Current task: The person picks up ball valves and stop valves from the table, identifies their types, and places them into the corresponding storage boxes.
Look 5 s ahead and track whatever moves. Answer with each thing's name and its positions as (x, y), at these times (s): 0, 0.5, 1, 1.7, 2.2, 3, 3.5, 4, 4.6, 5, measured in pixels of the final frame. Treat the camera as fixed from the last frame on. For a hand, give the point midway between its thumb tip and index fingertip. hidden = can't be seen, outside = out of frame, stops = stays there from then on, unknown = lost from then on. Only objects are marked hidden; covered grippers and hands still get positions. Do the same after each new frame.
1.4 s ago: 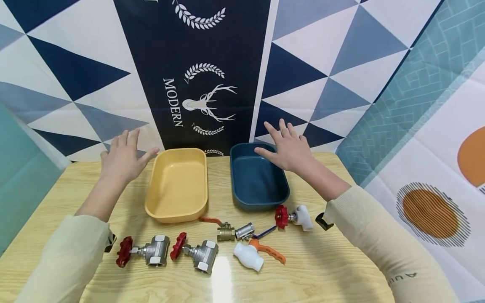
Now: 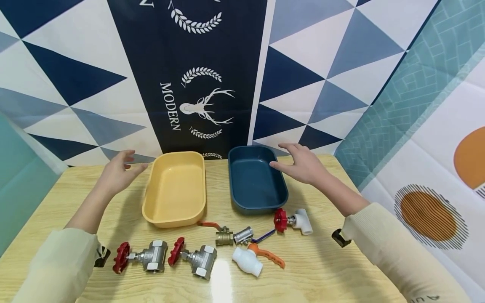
left hand: (148, 156) (151, 165) (152, 169) (155, 173) (155, 180) (156, 188) stops
right hand: (283, 153) (290, 162) (293, 171) (298, 188) (301, 205) (297, 215) (296, 218) (294, 222) stops

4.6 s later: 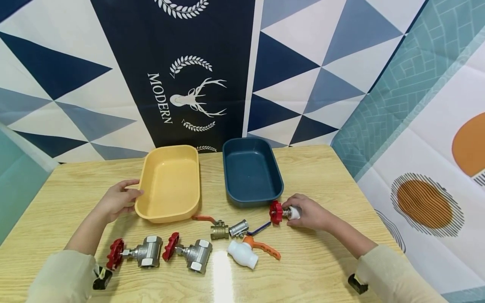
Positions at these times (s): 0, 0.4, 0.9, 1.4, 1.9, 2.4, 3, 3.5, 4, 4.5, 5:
white stop valve with red handwheel: (289, 213) (289, 213) (291, 212) (293, 211) (295, 208) (291, 203) (283, 197) (276, 192) (267, 187) (262, 185) (256, 181)
right hand: (292, 217) (293, 217) (296, 216) (299, 215) (300, 213) (295, 207) (289, 200) (281, 195) (272, 191) (267, 189) (261, 184)

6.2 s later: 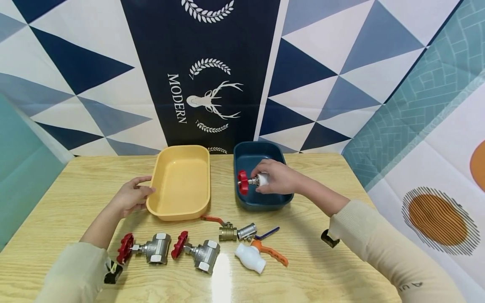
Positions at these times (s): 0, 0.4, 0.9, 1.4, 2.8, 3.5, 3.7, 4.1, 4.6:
white stop valve with red handwheel: (258, 181) (253, 177) (249, 175) (241, 171) (236, 167) (231, 166) (228, 166) (223, 165) (219, 164)
right hand: (262, 184) (257, 181) (253, 179) (246, 175) (241, 170) (235, 169) (233, 169) (228, 168) (224, 167)

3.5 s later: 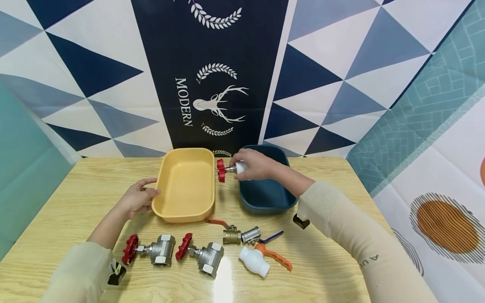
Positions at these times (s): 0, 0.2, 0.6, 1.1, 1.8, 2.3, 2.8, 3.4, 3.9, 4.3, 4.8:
white stop valve with red handwheel: (236, 169) (233, 168) (228, 167) (224, 166) (220, 164) (217, 164) (214, 164) (211, 162) (208, 161) stops
right hand: (240, 172) (238, 172) (233, 171) (229, 170) (224, 168) (223, 168) (219, 167) (216, 165) (214, 165) stops

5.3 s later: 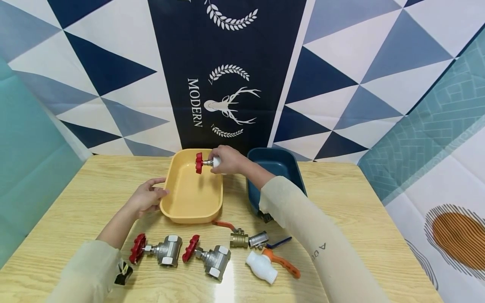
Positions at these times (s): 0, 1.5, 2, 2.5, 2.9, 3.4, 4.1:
white stop valve with red handwheel: (213, 162) (205, 165) (202, 166) (200, 167) stops
right hand: (218, 166) (211, 169) (209, 169) (207, 170) stops

